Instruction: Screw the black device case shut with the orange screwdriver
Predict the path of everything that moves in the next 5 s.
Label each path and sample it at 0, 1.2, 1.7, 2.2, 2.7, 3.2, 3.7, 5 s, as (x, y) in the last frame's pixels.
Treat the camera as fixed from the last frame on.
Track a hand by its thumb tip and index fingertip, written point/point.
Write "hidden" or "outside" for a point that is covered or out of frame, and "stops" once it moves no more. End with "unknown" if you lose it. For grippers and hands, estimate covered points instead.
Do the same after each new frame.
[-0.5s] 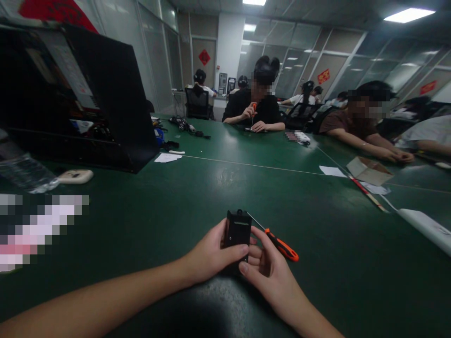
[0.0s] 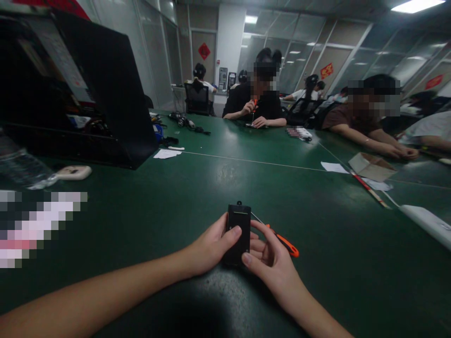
black device case with green circuit board: (237, 235) (225, 211) (225, 210) (227, 211) (222, 205) (226, 210) (226, 210) (230, 212)
black case cover: (238, 235) (227, 210) (227, 210) (229, 211) (224, 205) (228, 210) (228, 210) (235, 214)
orange and black screwdriver: (276, 236) (278, 230) (281, 242) (284, 259) (275, 245) (289, 247) (295, 250) (285, 246)
left hand: (244, 230)/(249, 221) (242, 228)/(232, 212) (241, 229)/(234, 214) (240, 229)/(233, 209) (237, 222)/(229, 207) (241, 228)/(232, 209) (241, 227)/(233, 208) (244, 233)/(236, 212)
right hand: (243, 253)/(246, 222) (287, 236)/(292, 216) unknown

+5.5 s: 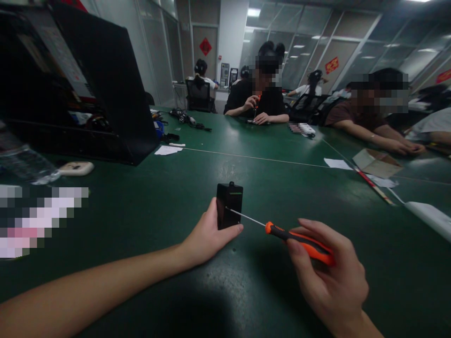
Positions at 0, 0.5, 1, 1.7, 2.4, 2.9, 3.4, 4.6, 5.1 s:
black device case with green circuit board: (228, 207) (222, 201) (220, 199) (209, 194) (213, 195) (216, 196) (226, 206) (218, 199) (226, 206)
black case cover: (233, 207) (222, 200) (220, 198) (209, 193) (213, 193) (216, 194) (226, 207) (217, 198) (227, 206)
orange and black screwdriver: (281, 233) (280, 246) (267, 247) (250, 236) (255, 236) (251, 231) (244, 233) (261, 232) (256, 221)
left hand: (243, 225)/(235, 207) (228, 200)/(229, 202) (224, 194)/(226, 198) (209, 186)/(215, 193) (214, 187)/(219, 195) (212, 186)/(226, 199) (223, 202)/(231, 204) (207, 187)/(229, 202) (219, 198)/(232, 208)
right hand: (291, 238)/(301, 219) (285, 253)/(287, 243) (275, 257)/(273, 252) (260, 250)/(246, 232) (261, 248)/(251, 231) (254, 240)/(245, 225) (244, 241)/(235, 223) (261, 239)/(256, 219) (258, 236)/(255, 210)

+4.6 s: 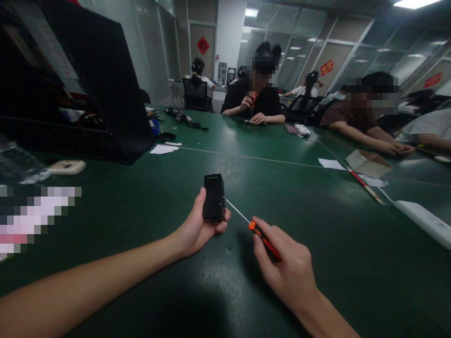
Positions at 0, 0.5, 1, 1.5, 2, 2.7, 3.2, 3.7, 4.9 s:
black device case with green circuit board: (214, 198) (222, 205) (221, 205) (223, 207) (220, 203) (225, 204) (226, 204) (220, 202) (221, 207)
black case cover: (213, 197) (222, 205) (222, 205) (225, 207) (228, 207) (236, 208) (238, 210) (249, 205) (250, 203)
orange and black screwdriver: (256, 231) (251, 220) (249, 217) (248, 221) (222, 238) stops
left hand: (203, 186)/(225, 202) (215, 197)/(228, 207) (218, 195)/(229, 206) (223, 205)/(228, 202) (222, 207)/(223, 194) (228, 213)/(226, 193) (229, 213)/(227, 194) (223, 201)/(229, 201) (229, 209)/(230, 195)
right hand: (257, 237)/(251, 218) (253, 234)/(251, 209) (250, 225)/(246, 206) (245, 229)/(247, 206) (225, 226)/(227, 197) (231, 224)/(236, 207) (235, 225)/(237, 208) (254, 208)/(239, 210) (258, 199)/(243, 201)

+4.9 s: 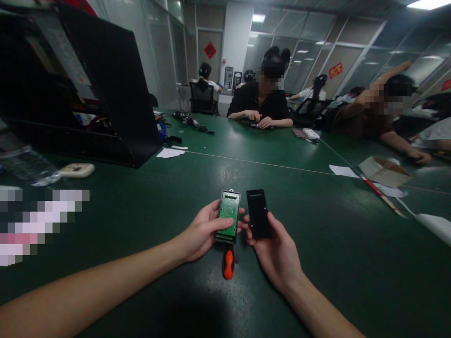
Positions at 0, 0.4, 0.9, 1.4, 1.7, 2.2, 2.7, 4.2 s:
black device case with green circuit board: (228, 217) (232, 223) (227, 215) (230, 217) (228, 225) (227, 226) (227, 228) (239, 228)
black case cover: (259, 214) (258, 215) (254, 218) (249, 220) (240, 225) stops
left hand: (237, 220)/(237, 204) (240, 229)/(243, 214) (233, 211)/(237, 199) (232, 210)/(231, 192) (239, 225)/(229, 196) (236, 223)/(228, 199) (229, 213)/(226, 198) (242, 231)/(249, 215)
right hand: (267, 210)/(251, 211) (266, 212)/(250, 215) (261, 218)/(244, 211) (251, 223)/(245, 213) (238, 232)/(242, 222) (232, 236)/(239, 226) (233, 234)/(239, 226) (240, 226)/(238, 231)

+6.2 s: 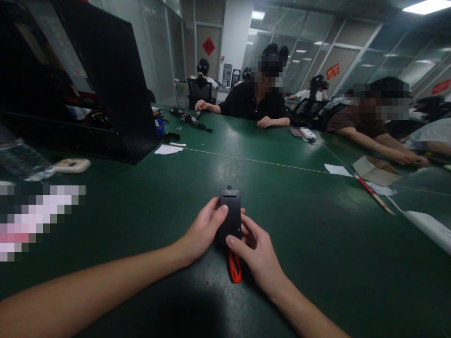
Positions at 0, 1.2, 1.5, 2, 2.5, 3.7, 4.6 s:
black device case with green circuit board: (229, 218) (250, 223) (232, 238) (229, 238) (226, 230) (219, 216) (220, 216)
black case cover: (230, 218) (251, 224) (233, 238) (230, 238) (227, 230) (221, 215) (221, 216)
orange and black screwdriver: (233, 259) (233, 259) (233, 259) (233, 259) (233, 259) (276, 266) (270, 254)
left hand: (229, 204)/(235, 203) (233, 215)/(239, 203) (241, 231)/(237, 215) (246, 232)/(238, 217) (239, 217)/(239, 208) (229, 203)/(227, 194) (228, 203)/(226, 194)
right hand: (226, 235)/(226, 214) (265, 208)/(263, 201) (247, 217)/(244, 210) (242, 218)/(239, 209) (242, 258)/(240, 236) (291, 304)/(294, 276) (278, 265)/(269, 259)

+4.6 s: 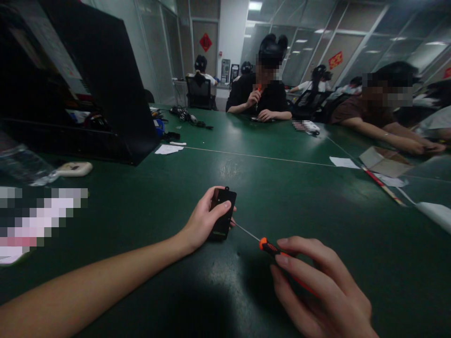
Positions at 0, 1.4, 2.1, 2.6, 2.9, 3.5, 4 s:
black device case with green circuit board: (222, 214) (223, 214) (222, 214) (223, 214) (222, 215) (232, 206) (234, 207)
black case cover: (223, 214) (224, 213) (224, 214) (224, 214) (224, 214) (233, 205) (234, 207)
orange and black screwdriver: (275, 253) (276, 244) (276, 243) (276, 250) (287, 241) (295, 220) (297, 221)
left hand: (230, 201)/(228, 192) (231, 202)/(228, 192) (231, 202)/(227, 193) (231, 202)/(228, 193) (232, 202)/(228, 192) (242, 193)/(237, 186) (243, 195)/(237, 187)
right hand: (283, 264)/(274, 258) (288, 253)/(278, 246) (286, 252)/(283, 246) (281, 265)/(278, 258) (287, 244)/(288, 235) (295, 221)/(305, 219) (295, 224)/(305, 219)

